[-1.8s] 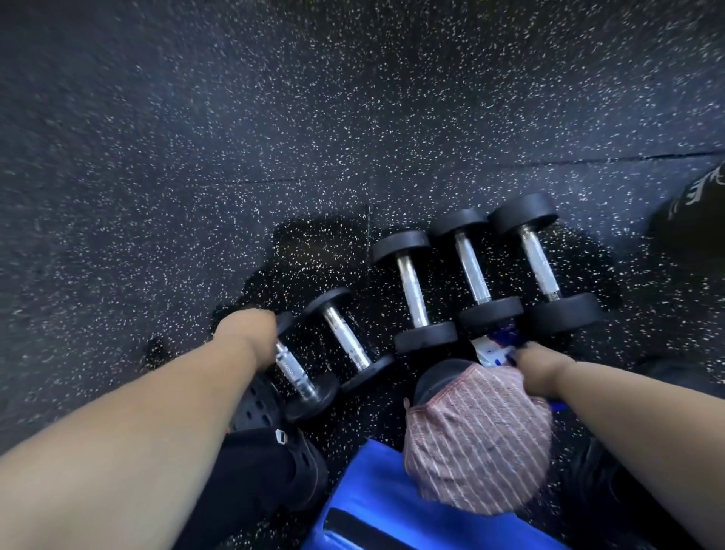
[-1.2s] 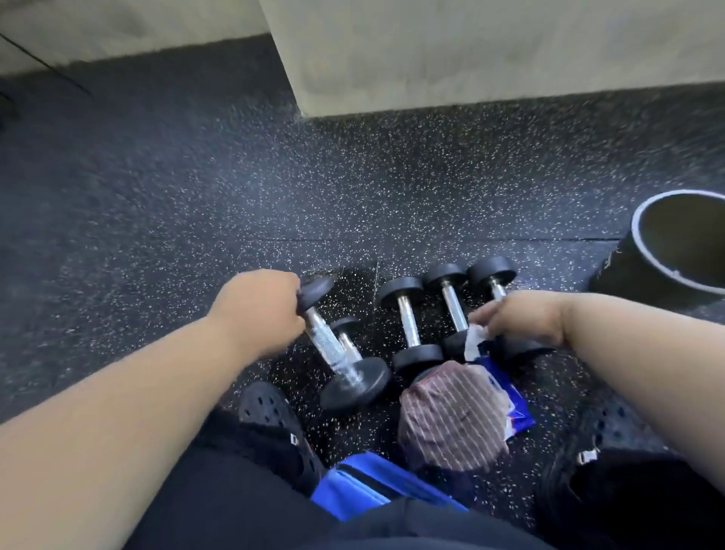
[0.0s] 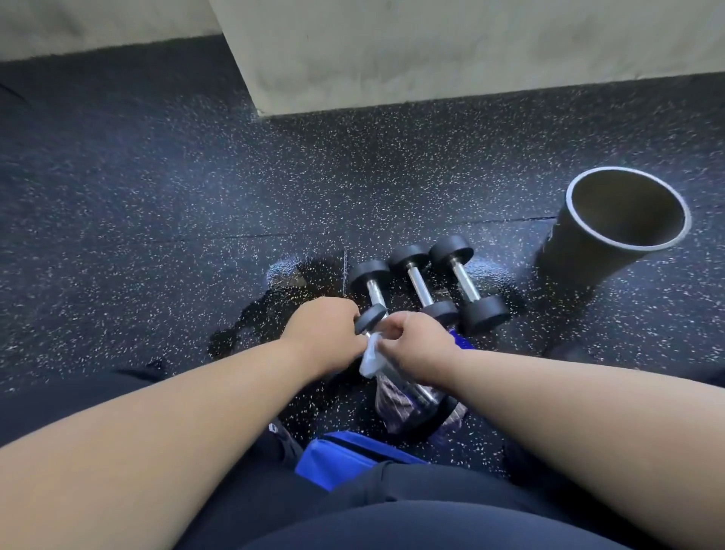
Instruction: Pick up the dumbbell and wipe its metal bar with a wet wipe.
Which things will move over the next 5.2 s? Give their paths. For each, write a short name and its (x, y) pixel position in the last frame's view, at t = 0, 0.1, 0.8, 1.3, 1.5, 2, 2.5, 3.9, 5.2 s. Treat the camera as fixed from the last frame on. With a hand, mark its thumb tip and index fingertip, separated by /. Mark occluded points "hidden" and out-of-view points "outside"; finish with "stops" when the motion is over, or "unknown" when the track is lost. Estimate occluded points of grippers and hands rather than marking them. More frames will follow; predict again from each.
white wet wipe: (372, 356) (373, 348) (363, 353) (361, 351) (369, 347) (375, 344) (363, 354) (363, 354) (412, 382)
left hand: (365, 331)/(347, 335) (362, 331)/(345, 334) (374, 323)/(363, 313) (375, 330)/(368, 356) (378, 330)/(373, 357) (388, 324)/(383, 345) (382, 324)/(363, 355) stops
right hand: (379, 340)/(377, 332) (379, 334)/(384, 329) (349, 352)/(375, 362) (352, 362)/(363, 366) (359, 356)/(368, 366) (358, 370)/(356, 373) (360, 366)/(360, 365) (355, 349)/(378, 338) (408, 398)/(424, 381)

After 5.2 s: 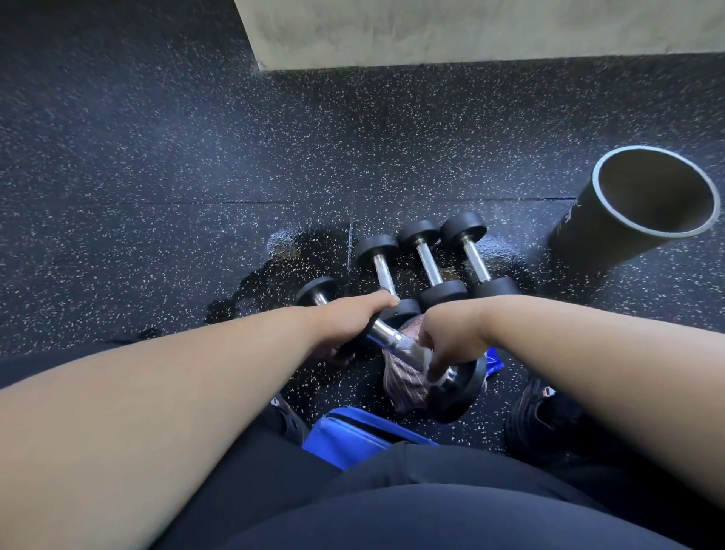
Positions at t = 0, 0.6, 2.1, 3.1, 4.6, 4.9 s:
white wet wipe: (428, 363) (401, 343) (427, 380) (427, 358) (427, 374) (429, 374)
right hand: (424, 380)/(441, 362) (399, 359)/(407, 357) (429, 373)/(439, 361) (424, 387)/(435, 370) (430, 382)/(455, 366) (426, 389)/(440, 374)

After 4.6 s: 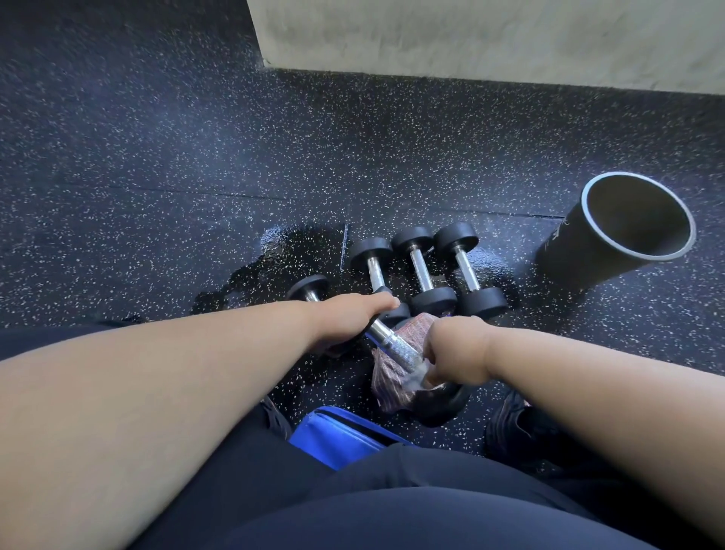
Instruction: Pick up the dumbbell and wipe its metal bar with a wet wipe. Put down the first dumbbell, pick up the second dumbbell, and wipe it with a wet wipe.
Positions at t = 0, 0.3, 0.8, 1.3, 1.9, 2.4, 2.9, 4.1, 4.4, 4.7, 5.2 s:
small black dumbbell with chrome bar: (400, 350) (401, 352) (398, 349) (401, 350) (405, 357) (402, 354) (402, 355) (390, 358) (385, 364) (329, 338) (261, 334)
white wet wipe: (418, 374) (420, 374) (416, 373) (430, 366) (392, 331) (386, 330) (375, 335) (393, 328) (397, 308) (404, 283) (404, 268)
left hand: (397, 299)/(383, 331) (399, 299)/(387, 327) (398, 299)/(387, 329) (398, 297)/(385, 330) (393, 299)/(388, 327) (404, 302)/(393, 328) (398, 305)/(387, 323) (354, 347)/(354, 339) (347, 341)/(345, 340) (281, 307)/(293, 303) (240, 301)/(253, 286)
right hand: (420, 382)/(445, 368) (416, 389)/(430, 375) (414, 386)/(440, 384) (424, 381)/(434, 364) (375, 349)/(370, 329) (358, 342)/(373, 321) (375, 325)/(379, 339) (401, 321)/(398, 330) (417, 307)/(407, 309) (427, 291)/(400, 296) (406, 262)/(394, 269)

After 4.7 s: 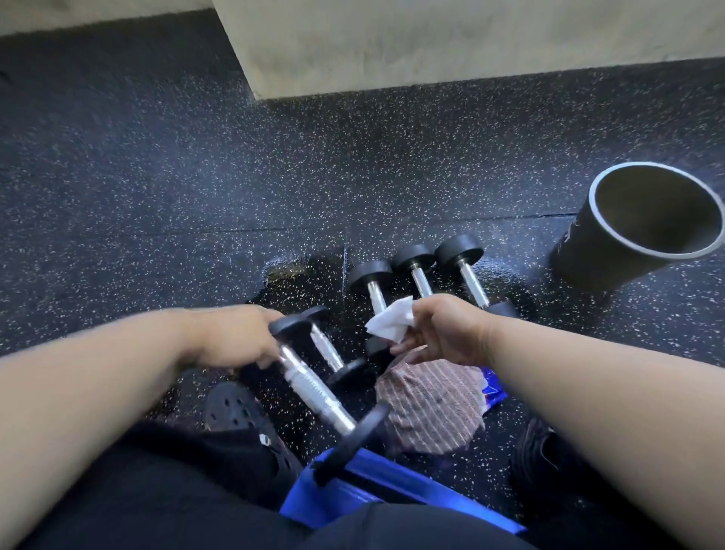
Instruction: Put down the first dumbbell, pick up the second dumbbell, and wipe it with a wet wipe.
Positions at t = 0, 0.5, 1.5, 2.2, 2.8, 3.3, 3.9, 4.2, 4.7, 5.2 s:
small black dumbbell with chrome bar: (314, 391) (261, 374) (294, 391) stops
small black dumbbell with chrome bar: (325, 347) (325, 347) (322, 326) (372, 349) (432, 437) (418, 406) (416, 393) (417, 398) (417, 407) (416, 398)
white wet wipe: (391, 321) (395, 300) (384, 289) (373, 289) (427, 327) (414, 337) (405, 346) (401, 350) (394, 357) (390, 348)
left hand: (260, 363)/(274, 356) (237, 345)/(252, 326) (304, 323)/(305, 325) (342, 277)/(331, 286) (398, 337)/(394, 325) (395, 331)/(386, 326) (404, 332)/(398, 299) (415, 332)/(396, 315) (413, 348)/(396, 306) (409, 337)/(394, 304)
right hand: (416, 328)/(389, 335) (396, 294)/(385, 301) (391, 293)/(375, 296) (355, 291)/(352, 306) (408, 345)/(407, 368) (413, 348)/(417, 350) (383, 339)/(395, 346) (374, 345)/(397, 353) (390, 369)/(394, 364) (375, 350)/(385, 337)

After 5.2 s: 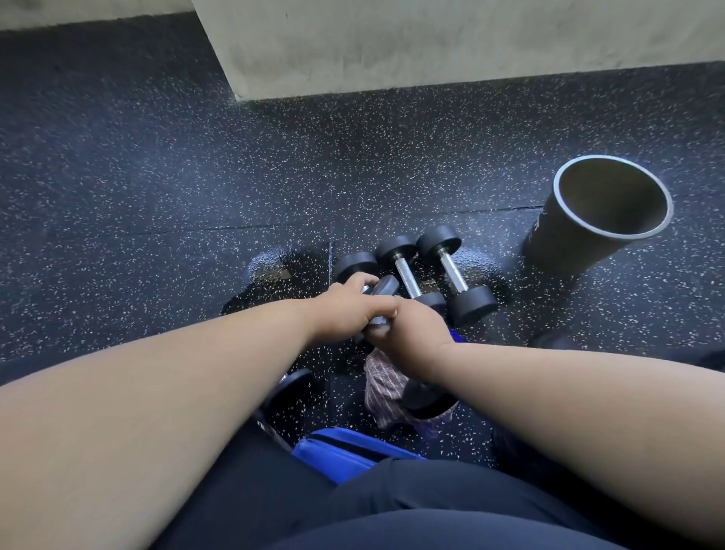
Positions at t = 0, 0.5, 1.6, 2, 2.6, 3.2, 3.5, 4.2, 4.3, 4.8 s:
white wet wipe: (378, 322) (375, 330) hidden hidden hidden hidden (372, 335) (387, 342) stops
left hand: (395, 309)/(381, 283) (396, 311)/(383, 283) (395, 319)/(382, 282) (389, 320)/(383, 283) (398, 311)/(378, 281) (393, 320)/(379, 282) (385, 326)/(367, 290) (383, 330)/(365, 293) (381, 329)/(364, 293) (375, 329)/(361, 300)
right hand: (364, 324)/(373, 313) (361, 330)/(376, 328) (375, 350)/(378, 352) (369, 337)/(371, 343) (368, 338)/(358, 324) (376, 346)/(370, 355) (367, 337)/(372, 336) (378, 373)/(392, 356) (375, 372)/(388, 351) (379, 357)/(379, 350)

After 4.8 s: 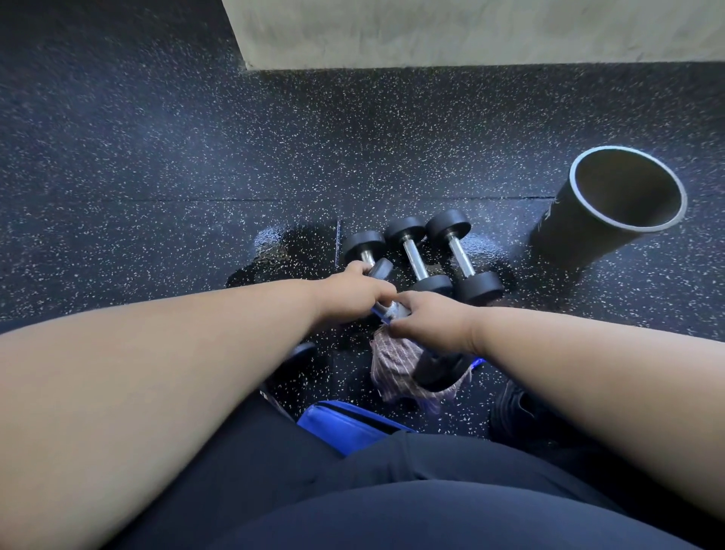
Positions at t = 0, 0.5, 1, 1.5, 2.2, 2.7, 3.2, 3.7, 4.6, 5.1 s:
white wet wipe: (395, 313) (394, 319) (394, 317) (405, 323) (394, 319) (413, 327) (391, 323) (394, 318) (394, 306) (425, 335)
left hand: (389, 302)/(375, 274) (378, 301)/(371, 286) (380, 298)/(371, 286) (379, 300)/(373, 290) (391, 304)/(373, 283) (378, 305)/(368, 296) (392, 306)/(392, 316) (377, 301)/(370, 302) (387, 301)/(371, 277) (386, 302)/(375, 275)
right hand: (393, 329)/(392, 322) (407, 322)/(399, 324) (385, 321)/(383, 302) (410, 337)/(417, 337) (389, 329)/(380, 326) (410, 313)/(385, 308) (409, 340)/(388, 292) (392, 319)/(399, 324) (385, 314)/(379, 308) (424, 362)/(413, 341)

